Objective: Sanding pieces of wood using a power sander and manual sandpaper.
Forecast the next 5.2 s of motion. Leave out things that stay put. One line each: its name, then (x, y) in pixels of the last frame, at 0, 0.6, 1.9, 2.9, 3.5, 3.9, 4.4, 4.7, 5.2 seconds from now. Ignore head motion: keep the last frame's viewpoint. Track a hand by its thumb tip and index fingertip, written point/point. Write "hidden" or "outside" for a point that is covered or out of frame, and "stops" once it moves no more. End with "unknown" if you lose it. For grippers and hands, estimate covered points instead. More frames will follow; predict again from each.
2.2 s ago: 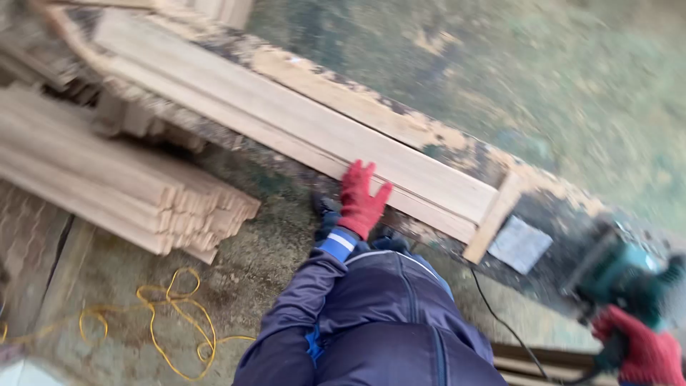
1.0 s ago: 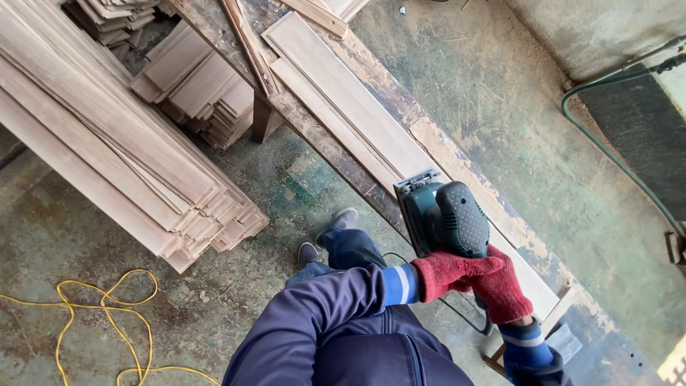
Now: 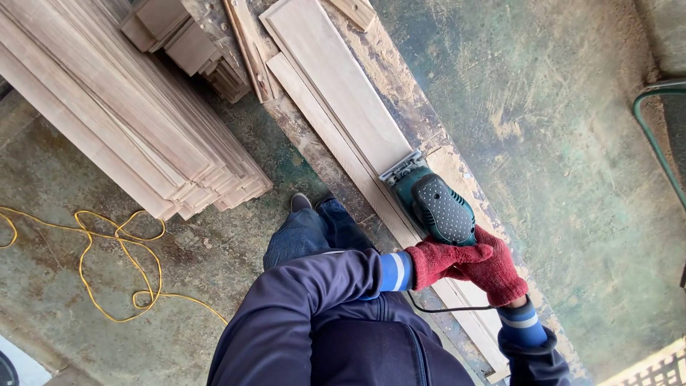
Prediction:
teal power sander: (433, 204) (416, 171) (323, 57) (393, 124) (468, 222) (474, 237) (410, 179) (367, 140) (310, 64)
left hand: (487, 249)/(476, 242) (467, 216)/(459, 207) (373, 87)/(374, 93) (434, 167)/(431, 168) (505, 279)/(501, 282) (508, 294)/(507, 297) (455, 228)/(454, 229) (411, 180)/(411, 186) (359, 83)/(355, 105)
right hand: (445, 244)/(457, 234) (431, 211)/(442, 200) (347, 87)/(351, 88) (398, 160)/(410, 159) (470, 276)/(478, 271) (478, 286)/(485, 289) (420, 221)/(431, 218) (381, 176)/(390, 173) (339, 91)/(337, 95)

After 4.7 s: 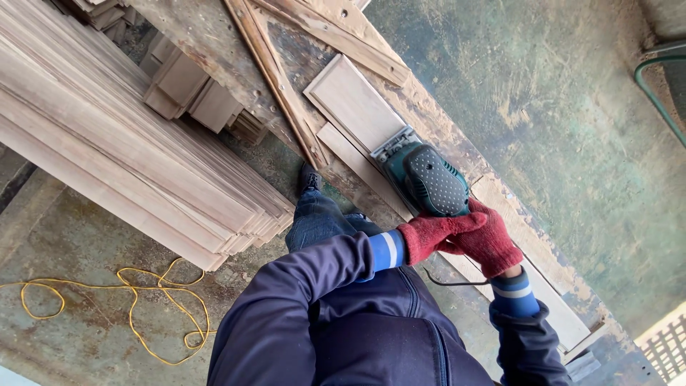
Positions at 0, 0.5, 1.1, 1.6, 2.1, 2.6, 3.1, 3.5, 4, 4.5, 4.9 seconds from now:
teal power sander: (423, 178) (363, 113) (367, 98) (445, 175) (505, 243) (503, 243) (428, 177) (366, 114) (329, 78) (403, 148) (483, 234)
left hand: (480, 220)/(473, 219) (426, 136)/(408, 144) (428, 124)/(410, 123) (503, 213)/(471, 207) (537, 276)/(533, 295) (548, 290)/(535, 288) (485, 213)/(465, 213) (429, 139)/(407, 136) (397, 102)/(384, 98) (459, 176)/(438, 161) (547, 290)/(514, 265)
right hand: (445, 216)/(450, 209) (402, 144)/(394, 141) (401, 134)/(396, 127) (465, 217)/(469, 211) (518, 295)/(524, 296) (518, 295)/(524, 290) (459, 213)/(455, 208) (402, 149)/(396, 144) (379, 131)/(387, 118) (421, 189)/(430, 174) (507, 267)/(499, 258)

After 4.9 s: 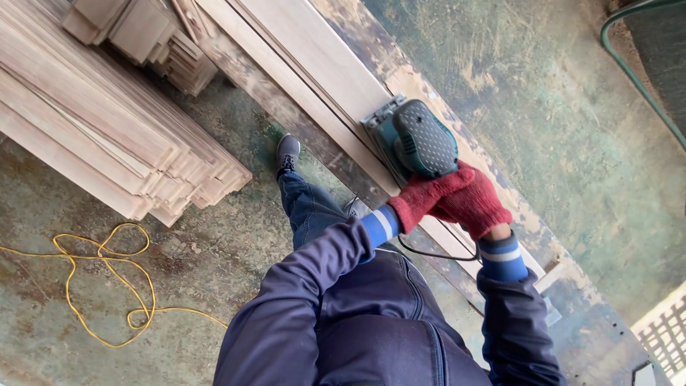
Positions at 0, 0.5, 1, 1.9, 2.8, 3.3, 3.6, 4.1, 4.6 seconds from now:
teal power sander: (414, 139) (487, 230) (452, 201) (367, 108) (489, 220) (535, 289) (524, 281) (498, 240) (452, 184)
left hand: (471, 171)/(451, 171) (535, 262)/(525, 265) (502, 237)/(494, 246) (410, 128)/(412, 136) (541, 254)/(508, 244) (574, 324)/(557, 332) (551, 308)/(538, 322) (573, 282)/(515, 261) (492, 205)/(476, 207)
right hand: (446, 177)/(440, 171) (496, 274)/(507, 275) (471, 244)/(477, 238) (378, 145)/(391, 144) (498, 250)/(496, 248) (551, 334)/(548, 315) (541, 331)/(545, 319) (519, 286)/(517, 272) (482, 237)/(488, 234)

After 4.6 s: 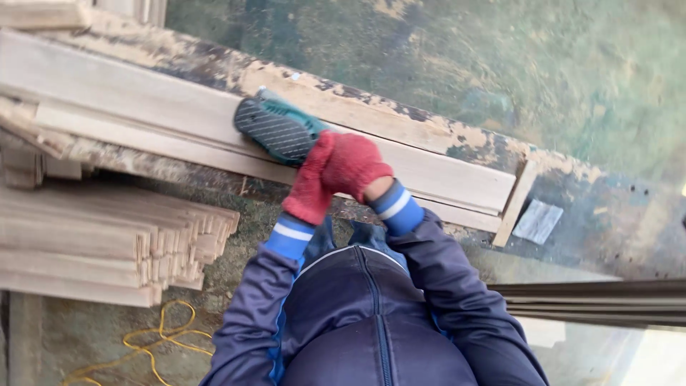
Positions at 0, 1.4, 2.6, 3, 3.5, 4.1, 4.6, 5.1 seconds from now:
teal power sander: (281, 129) (509, 193) (485, 189) (504, 195) (421, 180) (322, 145) (277, 137) (384, 159)
left hand: (326, 128)/(338, 135) (579, 232)/(554, 225) (551, 221)/(521, 212) (570, 226)/(536, 219) (482, 182)/(458, 187) (378, 141)/(365, 142) (316, 139)/(333, 142) (439, 172)/(426, 166)
right hand: (342, 163)/(358, 156) (513, 234)/(519, 228) (505, 228)/(501, 217) (529, 238)/(528, 229) (457, 213)/(459, 200) (353, 181)/(362, 164) (330, 174)/(349, 155) (422, 202)/(431, 184)

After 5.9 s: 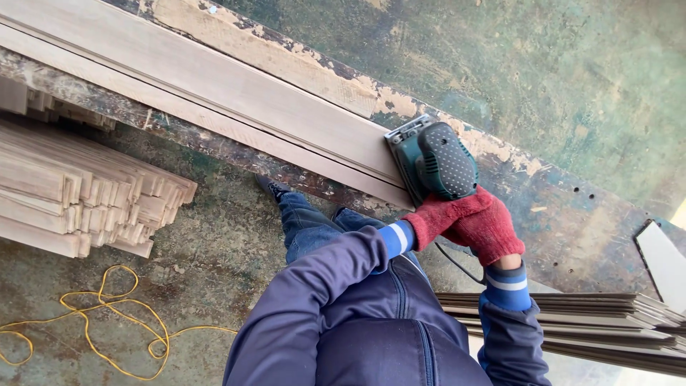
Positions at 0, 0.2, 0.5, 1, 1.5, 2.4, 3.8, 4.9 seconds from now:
teal power sander: (433, 162) (451, 163) (422, 169) (332, 138) (242, 115) (76, 67) outside (306, 155)
left hand: (503, 192)/(470, 188) (501, 199)/(490, 198) (465, 185)/(472, 205) (386, 149)/(382, 155) (281, 118)/(302, 127) (114, 57)/(147, 66) (15, 28)/(59, 36) (326, 187)/(344, 186)
right hand: (445, 203)/(455, 198) (461, 207)/(471, 203) (445, 209)/(452, 202) (360, 179)/(367, 160) (263, 148)/(277, 137) (82, 80)/(115, 80) (14, 62)/(47, 54) (327, 203)/(341, 196)

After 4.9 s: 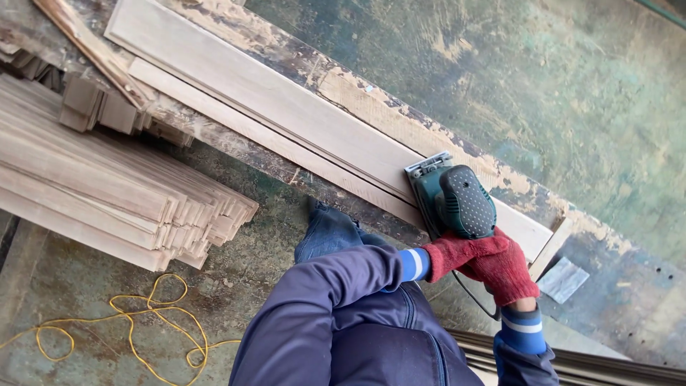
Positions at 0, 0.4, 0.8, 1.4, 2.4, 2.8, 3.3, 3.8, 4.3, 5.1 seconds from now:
teal power sander: (452, 199) (431, 177) (351, 144) (454, 194) (530, 245) (444, 204) (399, 174) (506, 220) (593, 241) (648, 320)
left hand: (516, 243)/(483, 233) (482, 216)/(480, 210) (385, 162)/(389, 169) (532, 224)/(495, 224) (584, 298)/(559, 292) (494, 237)/(472, 235) (429, 186)/(418, 196) (579, 262)/(529, 248) (641, 290)/(611, 275) (594, 334)/(595, 330)
right hand: (467, 247)/(472, 241) (458, 222)/(460, 209) (404, 172)/(404, 174) (474, 232)/(479, 231) (540, 295)/(544, 283) (463, 244)/(466, 235) (423, 216)/(433, 213) (514, 253)/(511, 251) (583, 284)/(581, 280) (632, 345)/(634, 346)

